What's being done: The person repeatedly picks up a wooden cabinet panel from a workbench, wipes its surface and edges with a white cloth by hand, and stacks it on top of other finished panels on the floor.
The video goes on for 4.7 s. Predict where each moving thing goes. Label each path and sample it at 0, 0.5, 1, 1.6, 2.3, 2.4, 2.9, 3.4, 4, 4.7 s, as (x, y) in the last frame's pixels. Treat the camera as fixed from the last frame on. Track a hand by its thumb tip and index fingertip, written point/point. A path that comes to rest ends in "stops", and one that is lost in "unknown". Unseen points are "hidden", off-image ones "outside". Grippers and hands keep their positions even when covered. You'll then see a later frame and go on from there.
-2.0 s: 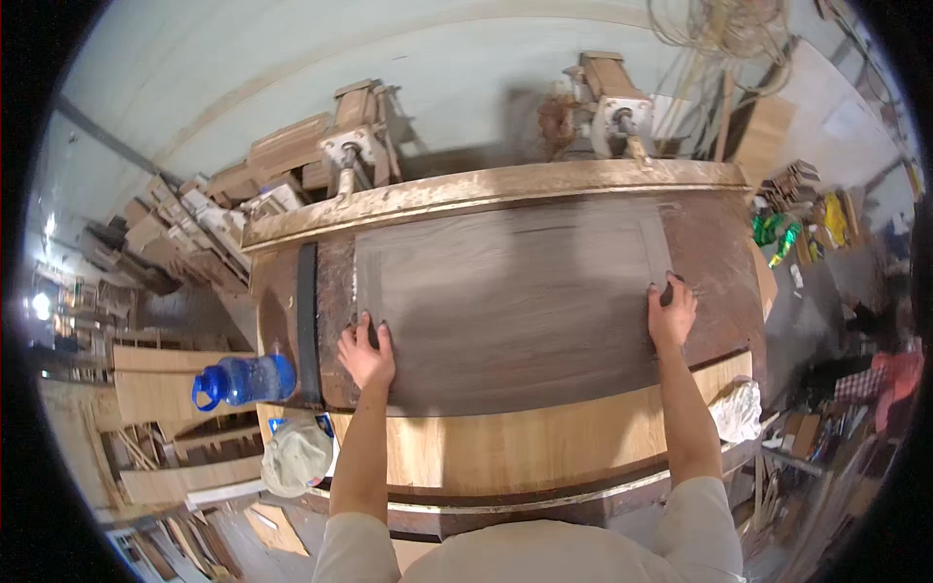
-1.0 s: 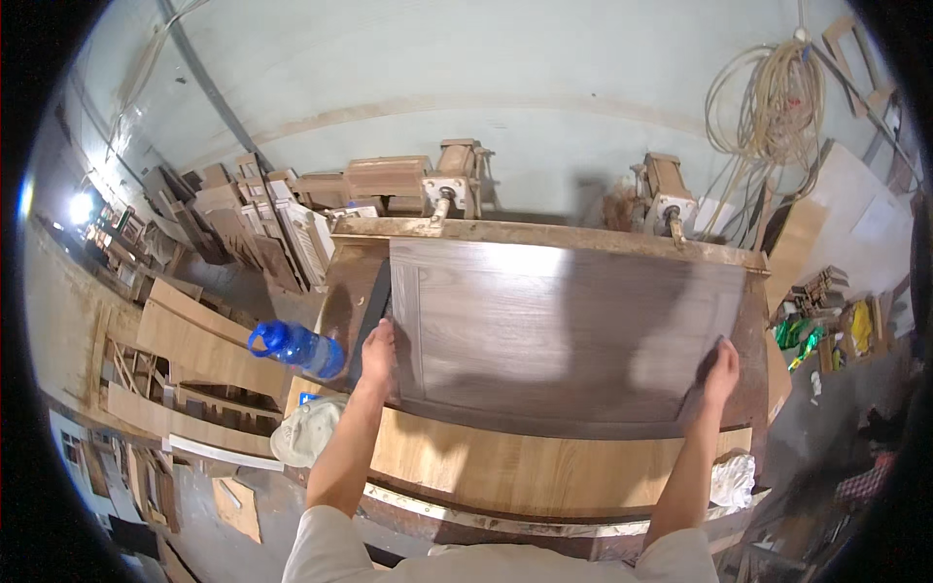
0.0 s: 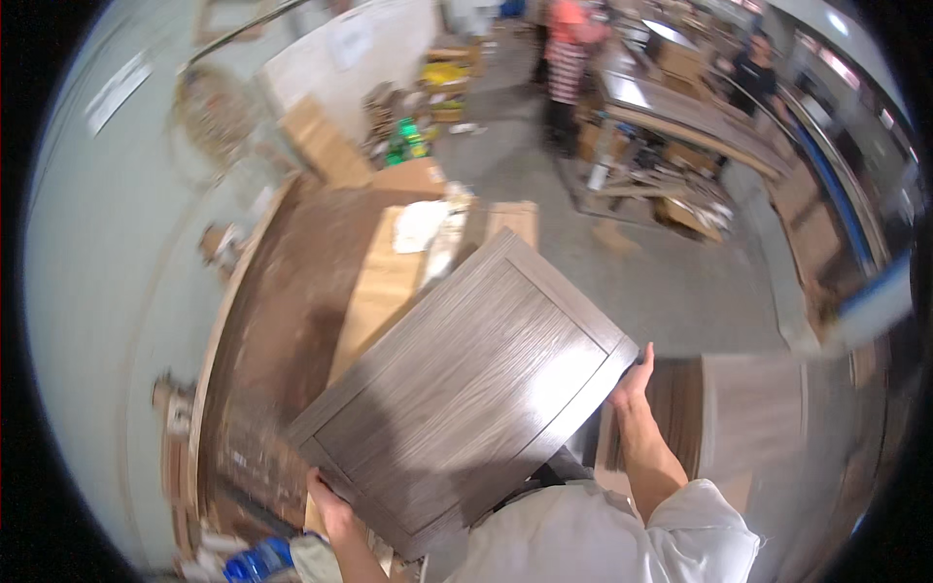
grey wood-grain cabinet panel: (466, 394) (678, 408) (748, 406) (764, 408) (764, 385) (764, 385) (764, 385) hidden hidden hidden
grey wood-grain cabinet panel: hidden hidden hidden hidden hidden hidden (534, 259) (566, 270) (601, 200) (312, 311)
left hand: (314, 465)/(323, 452) (511, 342)/(509, 339) (657, 371)/(651, 371) (663, 380)/(654, 383) (499, 332)/(497, 323) (439, 302)/(423, 288) (417, 314)/(400, 301) (422, 314)/(403, 304) (441, 301)/(423, 295) (246, 484)/(249, 447)
right hand: (647, 340)/(612, 333) (738, 485)/(727, 462) (732, 460)/(736, 461) (728, 455)/(742, 456) (685, 425)/(705, 414) (652, 392)/(666, 376) (534, 273)/(536, 272) (569, 277)/(578, 281) (651, 236)/(654, 228) (526, 210)/(526, 185)

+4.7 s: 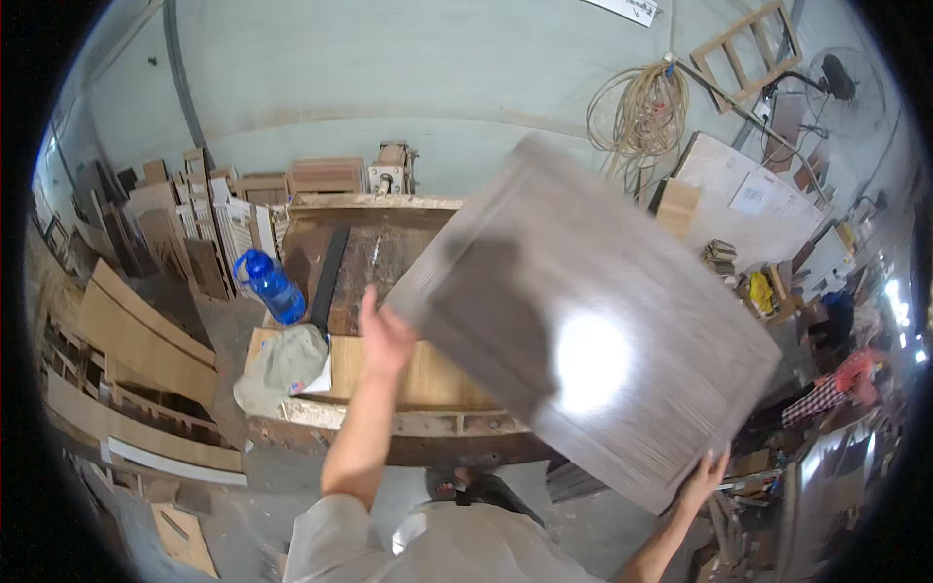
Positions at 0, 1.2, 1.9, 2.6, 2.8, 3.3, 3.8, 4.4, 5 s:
grey wood-grain cabinet panel: (583, 321) (488, 282) (485, 281) (485, 281) (485, 282) (483, 285) (481, 282) (502, 390) (494, 427)
left hand: (376, 285)/(414, 282) (383, 330)/(366, 309) (383, 292)/(371, 280) (384, 292)/(371, 279) (384, 294)/(372, 281) (386, 292)/(374, 280) (370, 280)/(355, 281) (330, 373)/(344, 382) (339, 441)/(337, 441)
right hand: (709, 452)/(726, 440) (576, 309)/(586, 298) (573, 287)/(585, 281) (574, 288)/(585, 280) (574, 287)/(585, 279) (575, 289)/(589, 281) (581, 282)/(595, 280) (681, 384)/(669, 367) (610, 473)/(602, 471)

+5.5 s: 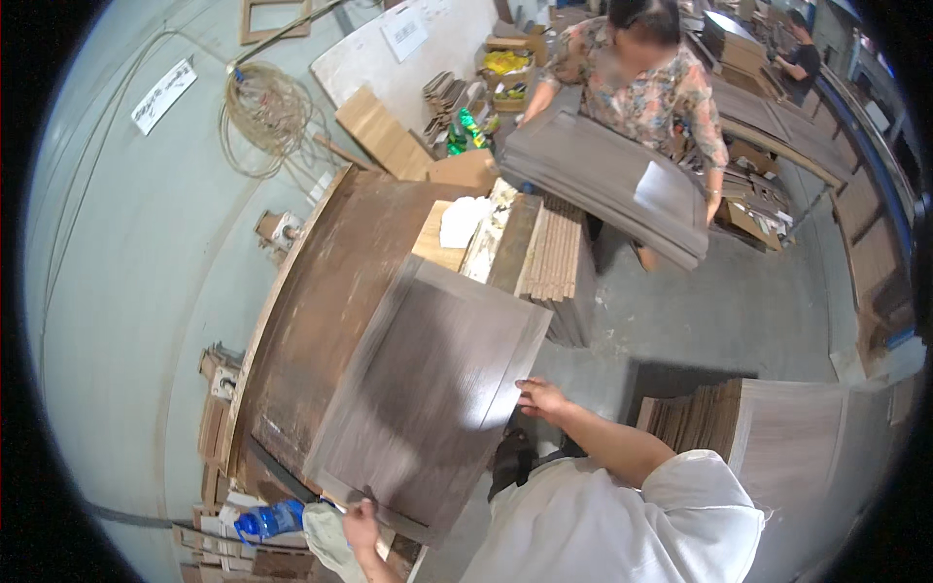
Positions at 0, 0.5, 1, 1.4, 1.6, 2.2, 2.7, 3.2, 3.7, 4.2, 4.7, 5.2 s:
grey wood-grain cabinet panel: (430, 396) (432, 395) (535, 400) (654, 430) (721, 435) (780, 441) (789, 439) (789, 441) (783, 447) (781, 439) stops
left hand: (367, 501)/(366, 507) (309, 422)/(311, 439) (379, 347)/(366, 358) (584, 317)/(566, 307) (686, 333)/(669, 328) (774, 365)/(763, 364) (728, 399)/(751, 363) (726, 395)/(752, 375) (726, 410)/(753, 375) (683, 401)/(688, 387) (552, 300)/(548, 285) (469, 307)/(441, 297)
right hand: (517, 381)/(516, 381) (510, 390)/(504, 395) (588, 464)/(575, 460) (666, 513)/(667, 503) (730, 513)/(737, 508) (793, 499)/(785, 508) (714, 491)/(734, 505) (699, 506)/(730, 507) (707, 503)/(702, 514) (710, 502)/(708, 514) (738, 502)/(740, 520) (741, 503)/(739, 523)

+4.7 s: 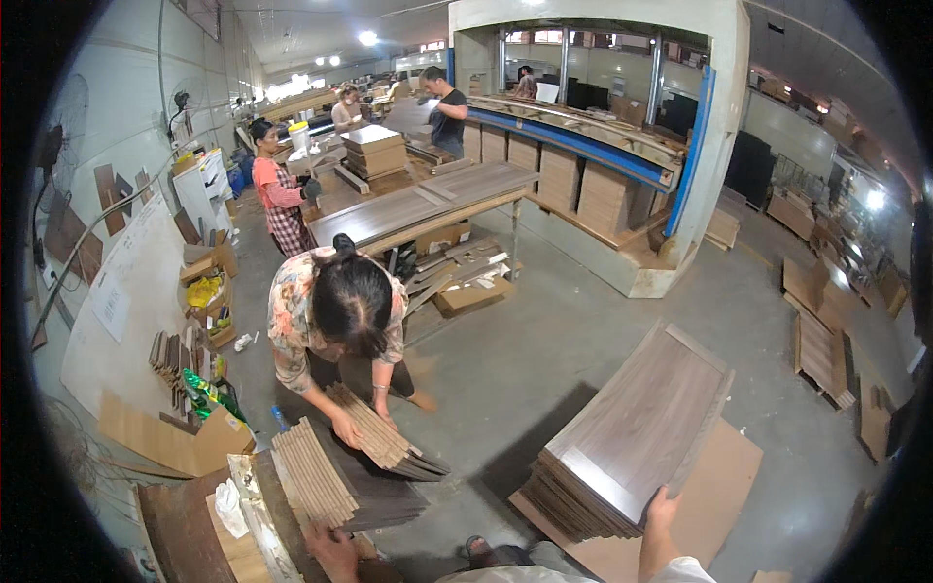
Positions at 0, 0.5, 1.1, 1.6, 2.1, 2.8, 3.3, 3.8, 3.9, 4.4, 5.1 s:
grey wood-grain cabinet panel: hidden hidden hidden hidden hidden hidden (372, 430) (400, 406) (404, 402) (287, 361) outside
left hand: (337, 531)/(323, 523) (294, 573)/(273, 575) (301, 573)/(274, 577) (301, 568)/(267, 570) outside/(269, 580) (310, 576)/(278, 580) outside (312, 577)/outside (312, 576)/outside (310, 580)/(295, 581) unknown
right hand: (663, 487)/(684, 486) (667, 483)/(688, 485) (660, 484)/(683, 484) (661, 487)/(685, 486) (658, 495)/(683, 488) (429, 416)/(432, 408) (373, 434)/(378, 435) (410, 403)/(418, 395) (410, 396)/(413, 386) (368, 378)/(369, 356) (240, 522)/(222, 501)

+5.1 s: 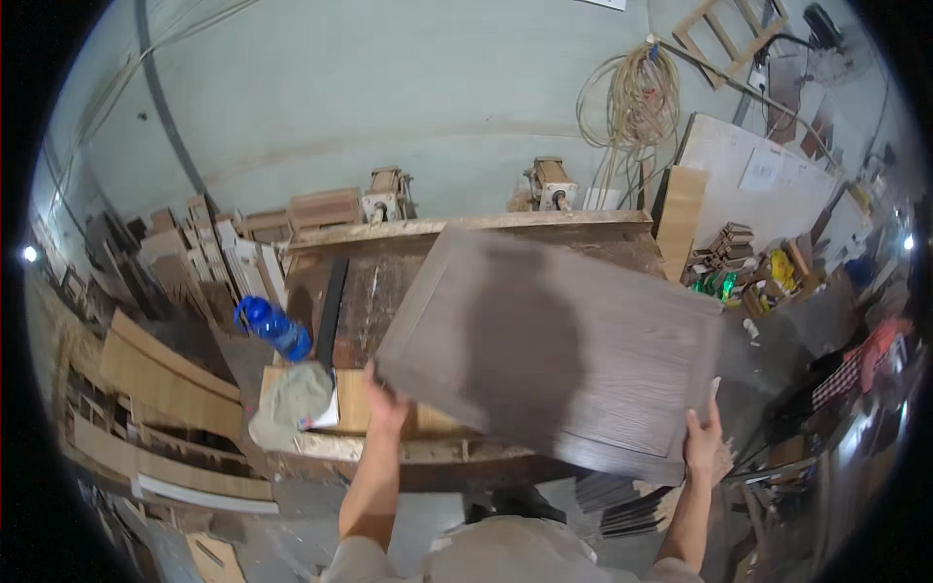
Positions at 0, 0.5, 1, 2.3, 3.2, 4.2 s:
grey wood-grain cabinet panel: (551, 350) (491, 316) (487, 302) (486, 301) (479, 302) (489, 300)
left hand: (371, 357)/(390, 346) (351, 363)/(356, 364) (382, 359)/(367, 341) (382, 325)/(369, 314) stops
right hand: (690, 414)/(705, 392) (593, 314)/(598, 305) (581, 320)/(593, 305) (578, 299)/(592, 287) (579, 298)/(592, 286) (581, 275)/(592, 274)

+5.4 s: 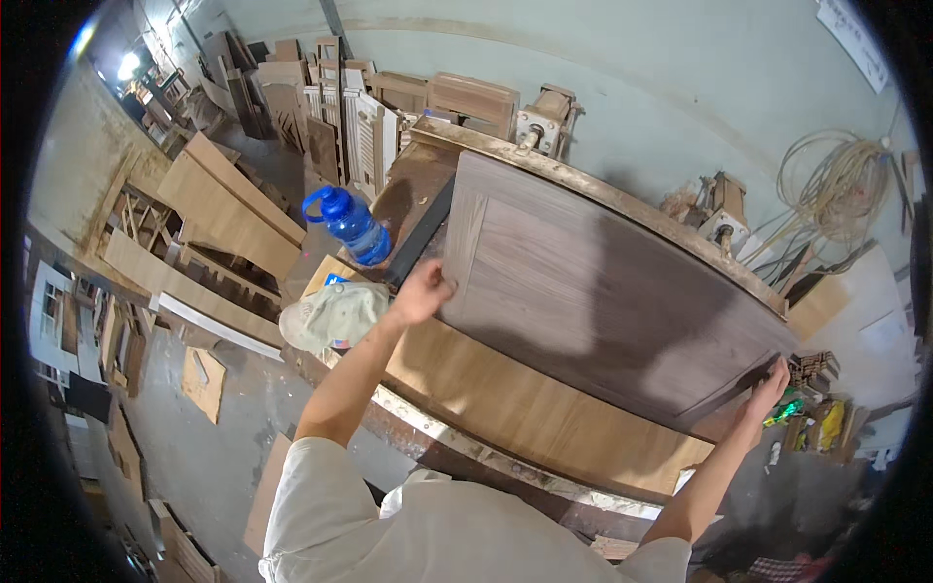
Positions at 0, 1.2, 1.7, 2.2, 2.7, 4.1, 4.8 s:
grey wood-grain cabinet panel: (598, 299) (516, 448) (517, 445) (515, 443) (510, 443) outside outside
left hand: (456, 284)/(452, 265) (379, 404)/(382, 398) (351, 417)/(354, 428) (423, 322)/(404, 307) (415, 294)/(418, 286) outside outside
right hand: (780, 361)/(778, 356) (636, 554)/(634, 537) (619, 546)/(622, 533) (591, 541)/(584, 521) (544, 540)/(537, 527) outside outside

